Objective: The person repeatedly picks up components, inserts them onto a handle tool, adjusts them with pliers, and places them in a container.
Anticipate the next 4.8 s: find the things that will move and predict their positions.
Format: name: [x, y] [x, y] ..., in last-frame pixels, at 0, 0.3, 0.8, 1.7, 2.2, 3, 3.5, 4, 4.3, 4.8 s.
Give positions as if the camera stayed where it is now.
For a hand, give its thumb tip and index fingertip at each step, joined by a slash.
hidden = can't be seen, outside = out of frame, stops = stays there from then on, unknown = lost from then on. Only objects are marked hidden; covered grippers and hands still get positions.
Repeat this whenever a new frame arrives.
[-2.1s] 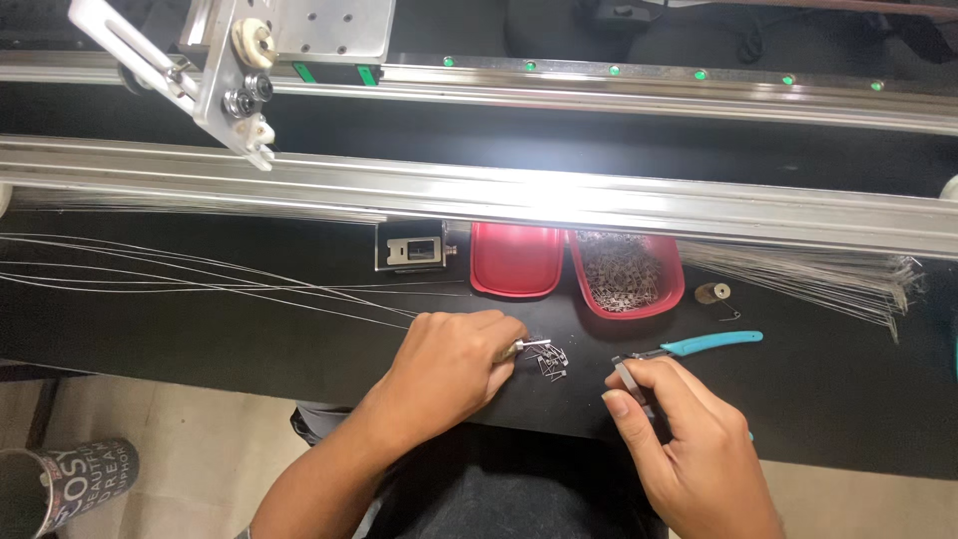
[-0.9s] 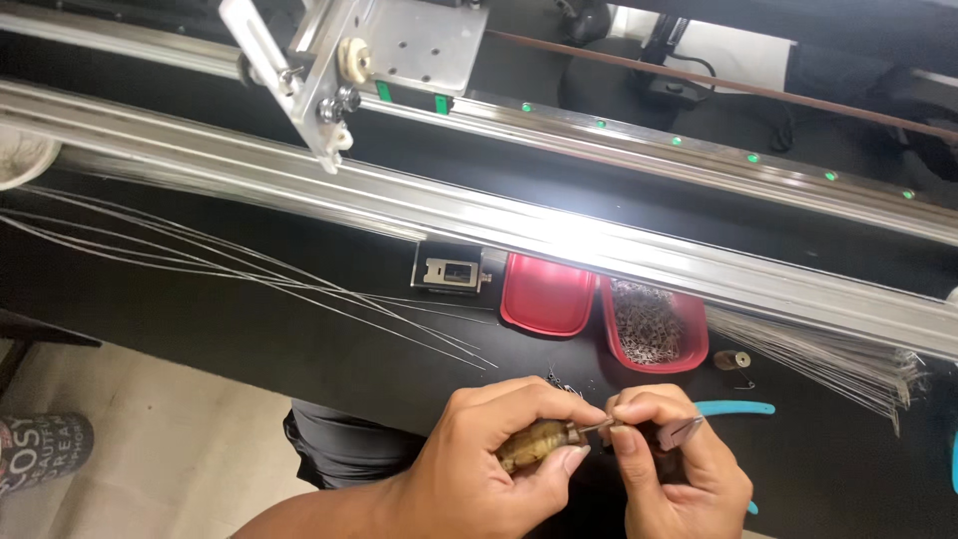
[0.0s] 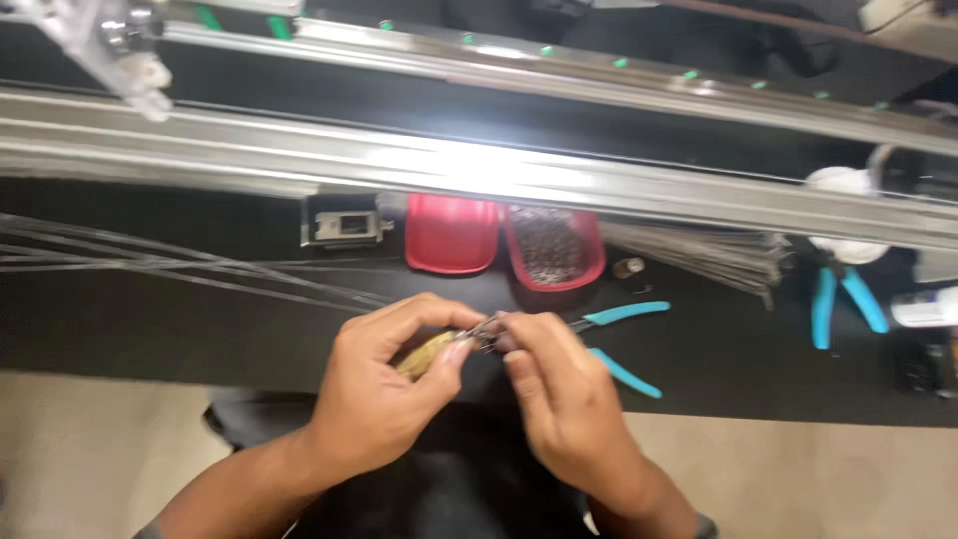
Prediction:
yellowish handle tool with metal tip: [430, 355] [432, 352] [438, 349] [442, 358] [452, 363] [469, 295] [441, 318] [438, 357] [447, 374] [452, 372]
dark-handled flat-nose pliers: [506, 344] [496, 342] [514, 348] [493, 347] [498, 351] [571, 335] [567, 337] [550, 343] [568, 346] [554, 349]
left hand: [460, 344]/[480, 328] [459, 347]/[477, 329] [465, 335]/[477, 317] [463, 347]/[480, 331] [475, 357]/[487, 333] [479, 302]/[519, 248] [437, 325]/[443, 314] [488, 357]/[487, 357] [492, 378]/[503, 341] [483, 369]/[502, 346]
right hand: [513, 358]/[497, 326] [501, 359]/[484, 333] [520, 360]/[499, 340] [501, 361]/[486, 345] [506, 364]/[495, 367] [579, 347]/[551, 344] [567, 351]/[546, 351] [506, 347]/[498, 345] [528, 345]/[522, 343] [508, 355]/[511, 338]

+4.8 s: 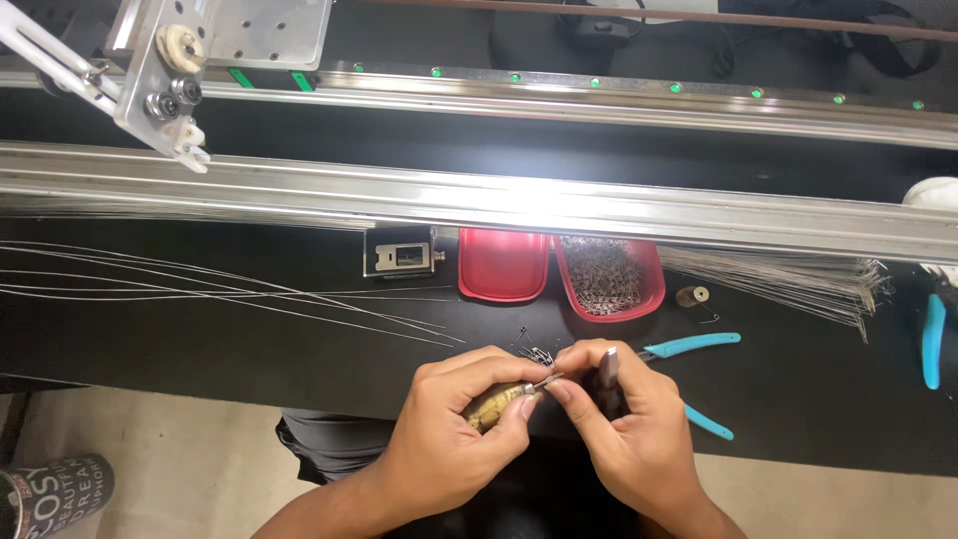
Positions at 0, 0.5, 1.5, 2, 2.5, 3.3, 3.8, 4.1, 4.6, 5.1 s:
yellowish handle tool with metal tip: [498, 401] [489, 393] [495, 403] [494, 402] [495, 380] [520, 388] [525, 349] [503, 318] [496, 341] [499, 390]
dark-handled flat-nose pliers: [608, 380] [592, 394] [544, 391] [548, 389] [602, 369] [571, 385] [604, 395] [608, 405] [599, 411] [621, 397]
small metal wire component: [551, 379] [542, 363] [538, 377] [538, 372] [546, 348] [568, 370] [573, 334] hidden hidden hidden
left hand: [530, 400]/[551, 376] [520, 385]/[532, 366] [519, 396]/[530, 374] [516, 394]/[528, 369] [521, 372]/[537, 352] [543, 391]/[561, 368] [544, 352]/[566, 332] [512, 324]/[533, 288] [502, 348]/[513, 335] [551, 406]/[546, 408]
right hand: [558, 384]/[561, 367] [575, 410]/[562, 362] [553, 408]/[544, 413] [560, 405]/[537, 397] [608, 386]/[584, 386] [578, 401]/[567, 399] [613, 413]/[590, 406] [616, 420]/[591, 426] [573, 419]/[572, 424] [568, 411]/[556, 396]

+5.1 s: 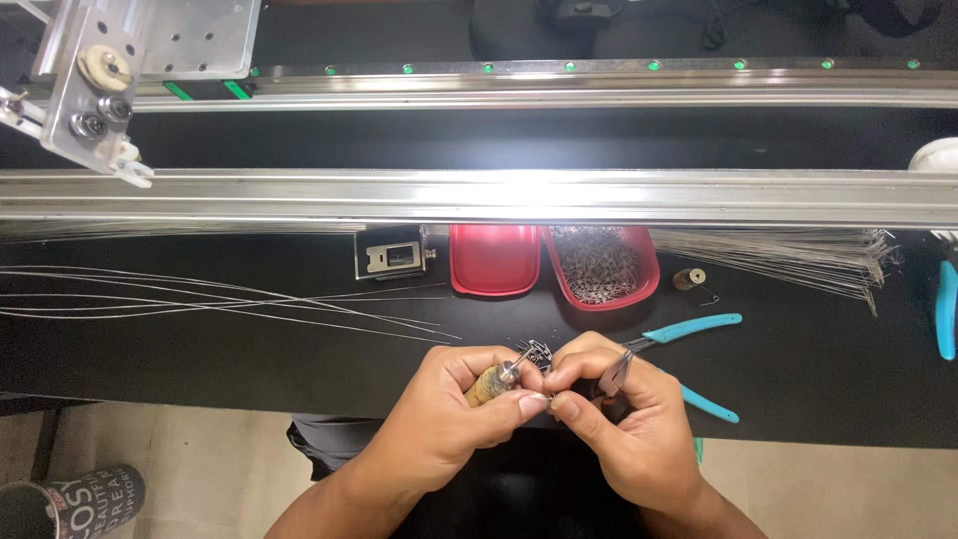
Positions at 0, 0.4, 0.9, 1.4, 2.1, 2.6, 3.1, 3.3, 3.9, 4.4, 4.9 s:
yellowish handle tool with metal tip: [493, 383] [492, 404] [503, 404] [494, 396] [505, 403] [500, 388] [515, 384] [495, 390] [490, 391] [500, 396] [498, 396]
dark-handled flat-nose pliers: [612, 383] [632, 360] [610, 355] [627, 350] [598, 362] [558, 370] [564, 373] [556, 374] stops
small metal wire component: [548, 398] [579, 358] [570, 367] [568, 355] [550, 373] [549, 355] [550, 361] [542, 355] [540, 360] stops
left hand: [544, 397]/[540, 398] [533, 399]/[550, 367] [541, 396]/[562, 368] [530, 387]/[545, 362] [531, 393]/[548, 362] [528, 376]/[541, 353] [523, 379]/[536, 357] [513, 381]/[529, 356] [518, 380]/[533, 365] [523, 389]/[534, 364] [524, 388]/[534, 364]
right hand: [560, 400]/[549, 386] [590, 362]/[585, 350] [581, 363]/[573, 355] [594, 354]/[586, 347] [558, 394]/[561, 309] [570, 386]/[549, 360] [577, 388]/[552, 382] [564, 388]/[540, 366] [559, 389]/[543, 378] [557, 393]/[546, 398] [560, 387]/[550, 406]

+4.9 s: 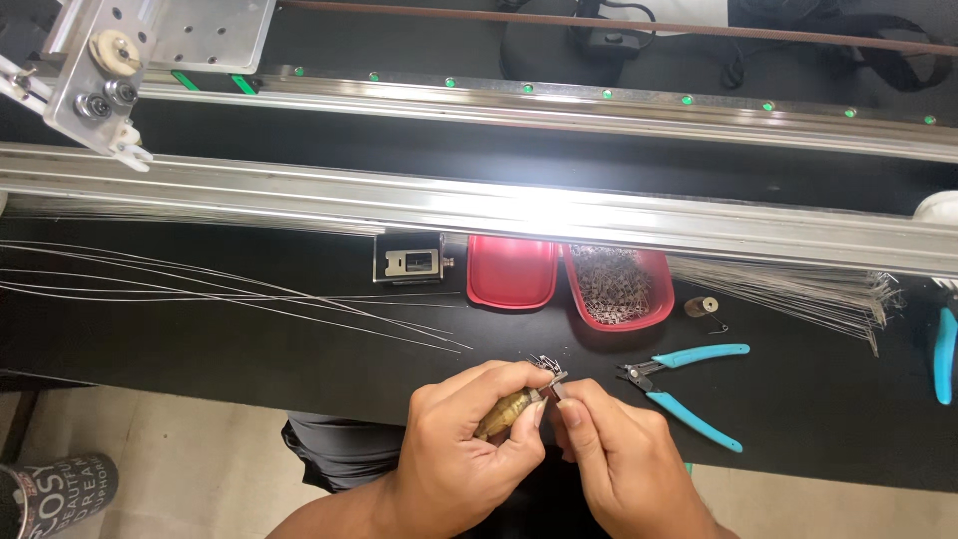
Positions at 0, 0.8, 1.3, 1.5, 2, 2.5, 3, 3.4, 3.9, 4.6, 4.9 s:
yellowish handle tool with metal tip: [506, 412] [506, 366] [507, 367] [482, 352] [494, 391] [501, 413] [497, 414] [535, 398] [510, 411] stops
dark-handled flat-nose pliers: [561, 394] [624, 393] [616, 393] [609, 395] [605, 364] [616, 391] [567, 406] [567, 397] [555, 402] [559, 403] [563, 399]
small metal wire component: hidden hidden hidden [526, 336] [550, 377] [561, 388] [555, 386] [560, 381] [548, 386] [555, 389] [557, 386]
left hand: [532, 406]/[545, 382] [505, 374]/[524, 355] [507, 372]/[519, 358] [510, 351]/[517, 341] [534, 389]/[544, 384] [538, 410]/[555, 387] [526, 406]/[544, 385] [528, 404]/[550, 377] [527, 403]/[540, 380] [533, 412]/[545, 387] [531, 411]/[546, 387]
right hand: [569, 409]/[557, 426] [637, 399]/[601, 422] [620, 404]/[594, 414] [590, 401]/[579, 405] [562, 371]/[557, 375] [572, 390]/[567, 380] [578, 426]/[554, 399] [576, 415]/[546, 399] [564, 421]/[543, 397] [567, 418]/[546, 419] [575, 416]/[553, 427]

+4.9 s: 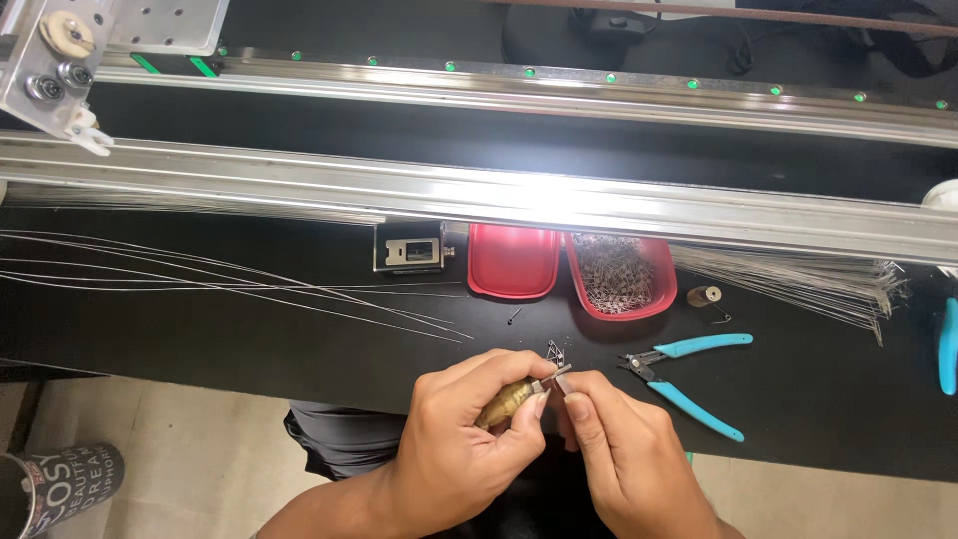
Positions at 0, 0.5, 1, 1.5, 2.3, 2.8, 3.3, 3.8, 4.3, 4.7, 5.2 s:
yellowish handle tool with metal tip: [510, 401] [535, 320] [502, 333] [496, 387] [524, 416] [502, 396] [507, 400] [506, 388] [508, 394] [514, 369] [493, 389]
dark-handled flat-nose pliers: [564, 386] [645, 383] [614, 389] [611, 426] [646, 406] [615, 399] [566, 376] [581, 393] [565, 383] [574, 382] [548, 381]
small metal wire component: hidden hidden hidden [550, 403] [594, 382] [558, 361] [557, 365] [550, 360] [557, 367] [548, 339] [541, 362]
left hand: [533, 398]/[548, 374] [551, 324]/[591, 258] [499, 339]/[501, 331] [540, 406]/[545, 405] [564, 413]/[592, 378] [530, 388]/[552, 362] [537, 390]/[553, 361] [518, 378]/[538, 353] [525, 385]/[542, 359] [520, 370]/[533, 342] [517, 381]/[531, 363]
right hand: [576, 402]/[554, 414] [660, 394]/[617, 405] [624, 401]/[591, 408] [568, 405]/[562, 403] [605, 380]/[599, 378] [580, 430]/[588, 350] [575, 395]/[570, 368] [590, 408]/[567, 387] [573, 402]/[556, 378] [581, 398]/[560, 384] [556, 398]/[537, 381]

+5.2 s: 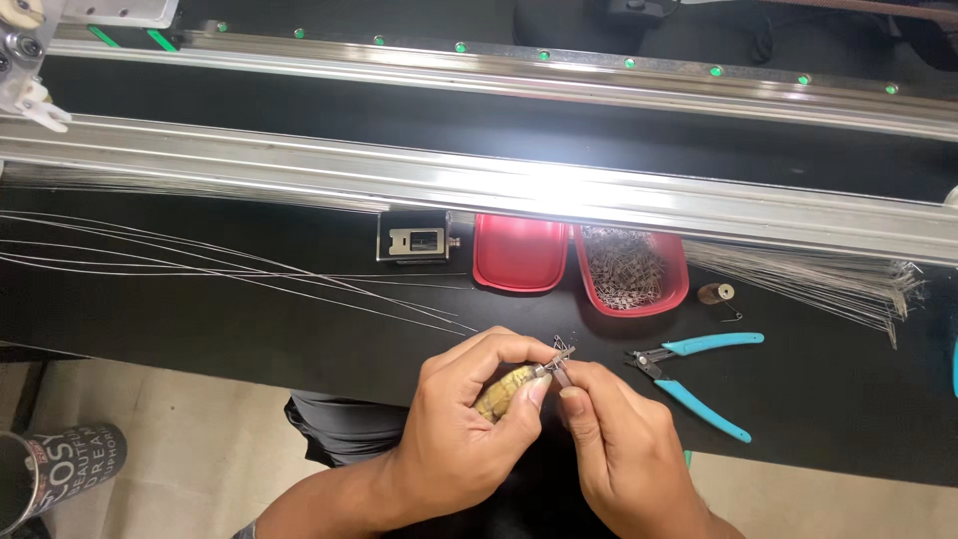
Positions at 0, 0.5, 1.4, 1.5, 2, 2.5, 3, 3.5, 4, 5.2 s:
yellowish handle tool with metal tip: [510, 389] [519, 392] [518, 392] [523, 392] [520, 385] [555, 319] [520, 362] [535, 407] [532, 394] [562, 375]
dark-handled flat-nose pliers: [563, 379] [573, 380] [579, 379] [577, 378] [574, 376] [655, 393] [645, 396] [623, 376] [666, 382] [581, 379]
small metal wire component: [558, 361] [570, 367] [574, 367] [575, 369] [572, 363] [608, 302] hidden hidden hidden hidden
small metal wire component: hidden hidden hidden hidden hidden hidden hidden [571, 386] [605, 359] [577, 362]
left hand: [535, 382]/[551, 363] [545, 387]/[562, 364] [545, 391]/[564, 363] [547, 393]/[567, 369] [546, 388]/[564, 360] [578, 324]/[611, 296] [529, 367]/[539, 357] [558, 396]/[556, 395] [580, 392]/[604, 351] [544, 388]/[566, 357]
right hand: [573, 398]/[551, 378] [581, 396]/[563, 398] [587, 396]/[568, 393] [587, 396]/[569, 406] [579, 393]/[565, 383] [638, 423]/[625, 395] [639, 423]/[610, 392] [573, 392]/[571, 380] [615, 368]/[613, 361] [591, 399]/[566, 381]

